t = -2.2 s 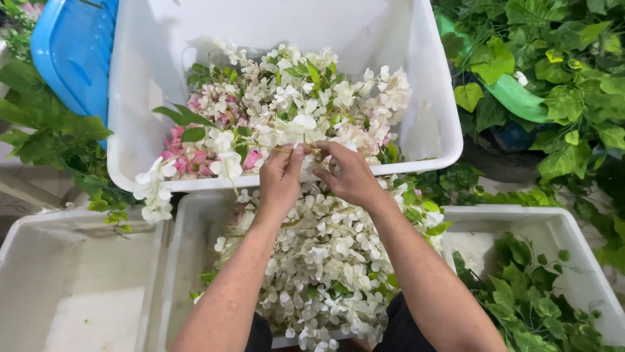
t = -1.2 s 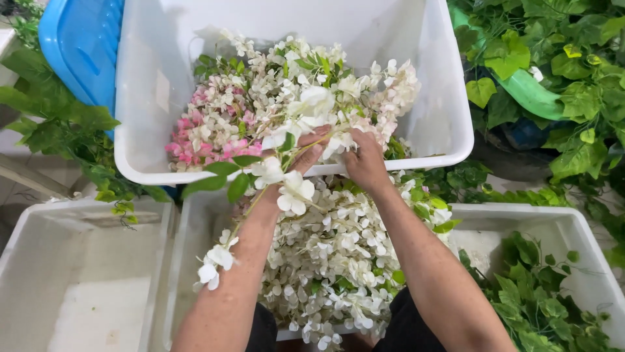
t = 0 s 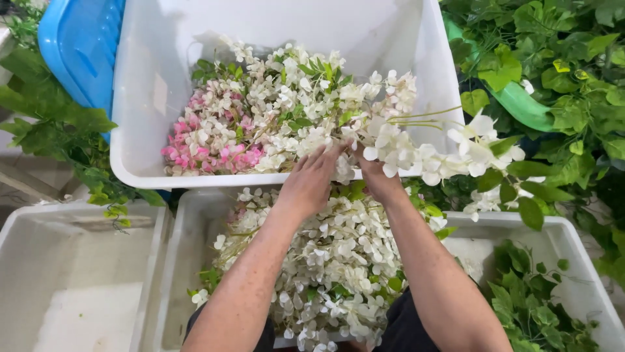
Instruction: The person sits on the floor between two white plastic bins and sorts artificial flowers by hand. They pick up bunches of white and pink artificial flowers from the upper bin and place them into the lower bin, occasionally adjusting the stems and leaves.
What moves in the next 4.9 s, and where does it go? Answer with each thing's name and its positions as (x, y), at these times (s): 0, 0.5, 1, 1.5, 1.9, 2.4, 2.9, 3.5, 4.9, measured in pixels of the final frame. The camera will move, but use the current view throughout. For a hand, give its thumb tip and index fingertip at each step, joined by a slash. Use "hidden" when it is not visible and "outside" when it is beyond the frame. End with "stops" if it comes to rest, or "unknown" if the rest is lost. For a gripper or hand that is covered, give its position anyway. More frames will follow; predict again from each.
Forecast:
white artificial flower spray with green leaves: (435, 152) (449, 154) (456, 158) (427, 121) (403, 91) (343, 76) (379, 115) (367, 123) (372, 138)
left hand: (325, 189)/(343, 145) (325, 196)/(320, 164) (324, 191)/(319, 159) (341, 168)/(342, 144) (310, 139)/(317, 148) (285, 138)/(291, 135) (331, 208)/(331, 207) (348, 189)/(334, 153) (314, 179)/(316, 188)
right hand: (363, 132)/(379, 148) (396, 124)/(408, 141) (403, 122)/(417, 145) (372, 132)/(359, 134) (386, 145)/(395, 128) (382, 139)/(397, 125) (375, 133)/(373, 127) (332, 149)/(329, 154) (390, 156)/(418, 103)

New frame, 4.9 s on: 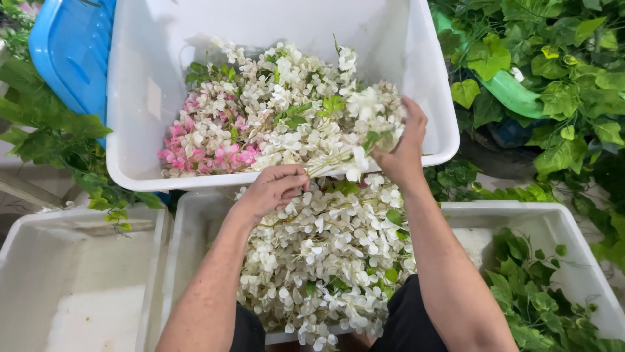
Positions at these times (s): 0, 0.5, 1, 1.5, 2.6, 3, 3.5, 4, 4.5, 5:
white artificial flower spray with green leaves: (359, 135) (353, 161) (316, 142) (302, 135) (319, 144) (336, 163) (337, 173) (325, 184) (305, 177) (318, 182)
left hand: (305, 178)/(306, 187) (313, 184)/(319, 185) (320, 168)/(310, 183) (302, 156)/(287, 179) (317, 174)/(322, 193) (338, 203)/(331, 218) (336, 211)/(324, 221) (311, 151)/(313, 157) (313, 192)/(316, 171) (310, 201)/(324, 189)
right hand: (379, 152)/(403, 98) (355, 164)/(345, 162) (329, 158)/(321, 134) (365, 164)/(373, 134) (337, 188)/(329, 163) (355, 170)/(348, 145) (332, 174)/(322, 136) (319, 177)/(319, 166) (319, 192)/(314, 148) (329, 199)/(337, 132)

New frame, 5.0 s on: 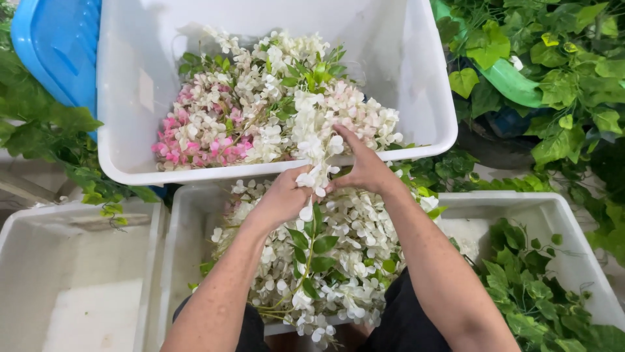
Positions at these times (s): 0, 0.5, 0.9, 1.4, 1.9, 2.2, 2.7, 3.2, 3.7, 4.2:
white artificial flower spray with green leaves: (314, 174) (333, 196) (314, 205) (356, 153) (343, 129) (314, 147) (307, 138) (334, 135) (327, 162) (347, 157)
left hand: (306, 194)/(320, 182) (309, 220)/(325, 201) (305, 208)/(322, 195) (340, 242)/(320, 181) (285, 170)/(278, 158) (271, 164)/(265, 146) (287, 172)/(290, 156) (273, 167)/(283, 164) (285, 147)/(297, 143) (359, 204)/(310, 126)
right hand: (325, 192)/(334, 123) (347, 159)/(357, 114) (333, 189)/(302, 161) (390, 124)/(377, 120) (395, 120)/(391, 121) (320, 206)/(326, 197) (313, 174)/(309, 163) (362, 146)/(409, 103) (356, 150)/(345, 139) (354, 148)/(360, 156)

